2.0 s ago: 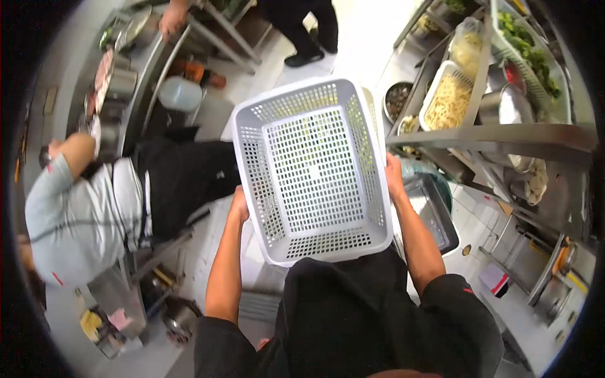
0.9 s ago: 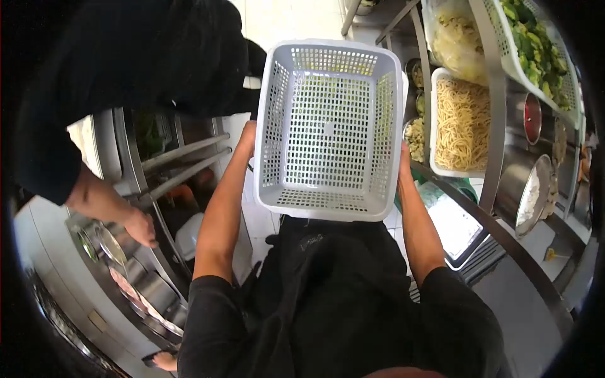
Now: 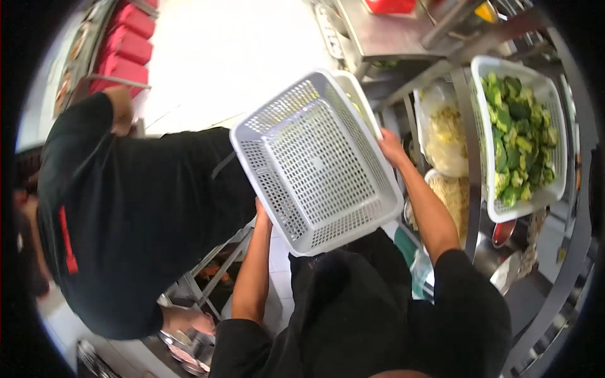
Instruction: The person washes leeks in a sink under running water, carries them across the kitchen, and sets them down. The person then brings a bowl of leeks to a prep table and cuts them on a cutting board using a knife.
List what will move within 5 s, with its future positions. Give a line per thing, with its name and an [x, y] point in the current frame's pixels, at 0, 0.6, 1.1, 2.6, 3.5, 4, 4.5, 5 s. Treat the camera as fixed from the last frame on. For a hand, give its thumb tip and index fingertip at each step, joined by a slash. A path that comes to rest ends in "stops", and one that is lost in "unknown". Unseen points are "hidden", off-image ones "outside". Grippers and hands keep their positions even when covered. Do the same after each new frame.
gray perforated plastic basket: [317, 163] [307, 165] [299, 189] [301, 104] [241, 42] [202, 13] [149, 20] [109, 49]
white basket of leafy greens: [326, 148] [316, 163] [311, 184] [310, 104] [257, 51] [219, 17] [167, 19] [125, 39]
green chili peppers: hidden hidden hidden hidden [247, 131] [196, 75] [144, 94] [109, 112]
left hand: [266, 186]/[276, 182] [267, 180]/[272, 178] [266, 178]/[273, 176] [262, 172]/[269, 169] [234, 123]/[237, 124] [187, 77]/[198, 76] [126, 72]/[133, 75] [106, 96]/[108, 97]
right hand: [376, 145]/[372, 137] [371, 158]/[368, 151] [370, 165]/[368, 156] [358, 111]/[356, 109] [309, 56]/[304, 56] [266, 15]/[263, 16] [207, 9]/[205, 12] [151, 27]/[148, 30]

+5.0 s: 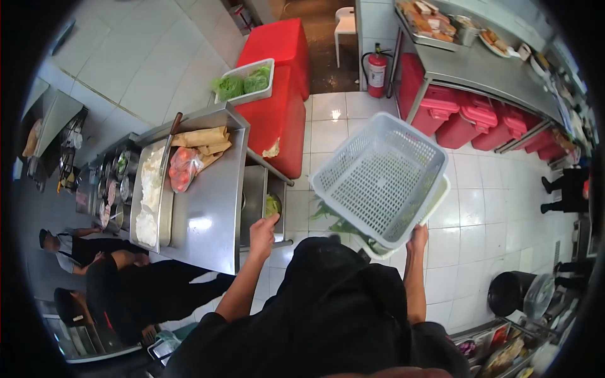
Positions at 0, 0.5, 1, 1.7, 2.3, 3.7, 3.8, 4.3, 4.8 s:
gray perforated plastic basket: [380, 180] [331, 89] [300, 35] [262, 14] [245, 29] [241, 32] stops
white basket of leafy greens: [389, 204] [348, 115] [320, 54] [282, 24] [262, 34] [249, 43] stops
green chili peppers: [258, 219] [263, 159] [258, 103] [234, 60] [251, 48] [250, 81] [253, 83] hidden hidden
left hand: [277, 215]/[270, 223] [273, 157]/[267, 164] [267, 98]/[263, 103] [239, 57]/[239, 60] [252, 50]/[254, 47] [243, 86]/[246, 82] [246, 88]/[248, 85] [257, 91]/[263, 87] [282, 143]/[297, 132]
right hand: [413, 223]/[414, 214] [385, 140]/[386, 136] [354, 70]/[354, 68] [308, 30]/[308, 28] [277, 37]/[277, 37] [250, 72]/[248, 78] [252, 78]/[247, 84] [264, 86]/[262, 90] [289, 137]/[290, 142]

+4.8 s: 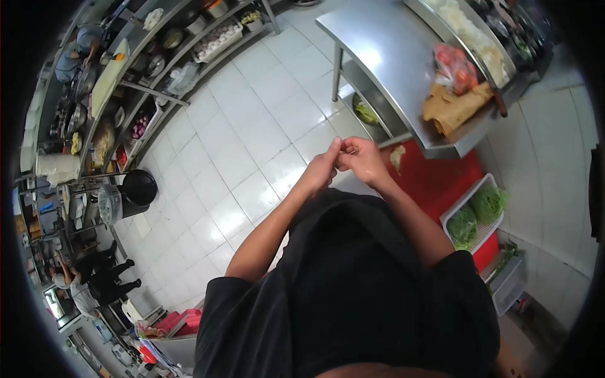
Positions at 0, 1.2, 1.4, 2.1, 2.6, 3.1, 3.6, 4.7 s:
green chili peppers: hidden [204, 25] outside hidden hidden hidden hidden hidden
left hand: [337, 139]/[343, 169] [176, 70]/[194, 79] [180, 56]/[187, 67] [227, 41]/[228, 49] [245, 22]/[246, 29] [235, 33]/[235, 42] [204, 59]/[202, 68] [207, 111]/[202, 117]
right hand: [341, 156]/[338, 151] [206, 19]/[208, 21] outside unknown

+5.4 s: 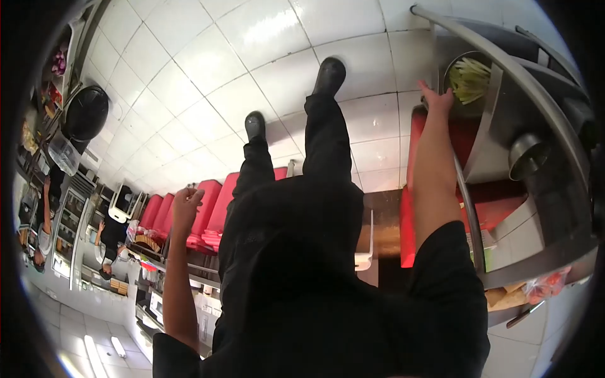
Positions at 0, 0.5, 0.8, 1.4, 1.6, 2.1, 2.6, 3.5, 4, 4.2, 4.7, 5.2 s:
steel bowl of leeks: [470, 80] [469, 79] [449, 91] [146, 115] [53, 173] hidden hidden hidden hidden hidden hidden hidden
left hand: [201, 191]/[200, 194] [194, 193]/[193, 196] [181, 200]/[179, 201] [107, 203]/[111, 196] [76, 227]/[81, 213] [35, 213]/[34, 207] unknown
right hand: [448, 87]/[432, 84] [449, 83]/[446, 77] [421, 99]/[421, 94] [219, 157]/[228, 130] [83, 187]/[85, 176] unknown

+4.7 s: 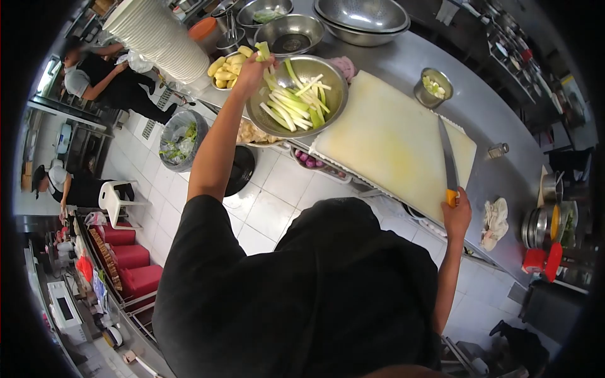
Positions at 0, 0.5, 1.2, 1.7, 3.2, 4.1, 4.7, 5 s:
orange-handled knife: [450, 170] [448, 180] [442, 214] [428, 210] [432, 211] [425, 209] stops
pair of leek stalks: [264, 56] [315, 34] [397, 142] [359, 145] hidden [402, 157] stops
left hand: [272, 56]/[274, 56] [323, 42]/[327, 41] [395, 156]/[401, 138] [350, 162]/[363, 150] [397, 145]/[379, 128] [400, 164]/[406, 154] stops
right hand: [447, 204]/[460, 187] [447, 210]/[457, 194] [436, 245]/[449, 222] [425, 246]/[437, 221] [424, 245]/[440, 226] [422, 242]/[433, 219] [419, 246]/[432, 223] [419, 247]/[432, 222]

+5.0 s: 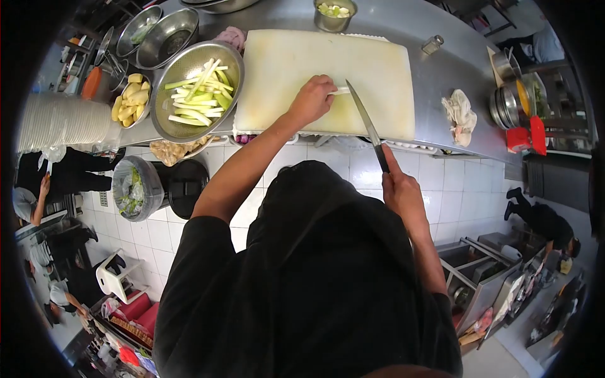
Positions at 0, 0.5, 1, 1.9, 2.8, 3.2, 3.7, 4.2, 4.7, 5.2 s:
orange-handled knife: [373, 136] [365, 135] [366, 134] [361, 132] [356, 127] [342, 138] [348, 130] [340, 130] [345, 126] [349, 128]
pair of leek stalks: [332, 93] [331, 92] [328, 95] [318, 97] [309, 100] [304, 105] [317, 98] [334, 87] stops
single leek stalk: hidden hidden hidden hidden hidden hidden hidden hidden [212, 96] [183, 70]
left hand: [331, 96]/[333, 91] [330, 95]/[334, 93] [329, 102]/[329, 91] [320, 105]/[318, 92] [313, 108]/[312, 94] [310, 108]/[309, 99] [313, 102]/[314, 97] [279, 108]/[278, 97] [214, 113]/[221, 97] [178, 68]/[176, 60]
right hand: [388, 176]/[390, 145] [379, 175]/[379, 142] [383, 176]/[383, 143] [379, 173]/[376, 138] [371, 166]/[368, 133] [366, 179]/[359, 146] [364, 163]/[362, 130] [361, 165]/[357, 136] [363, 162]/[362, 130] [367, 164]/[365, 132]

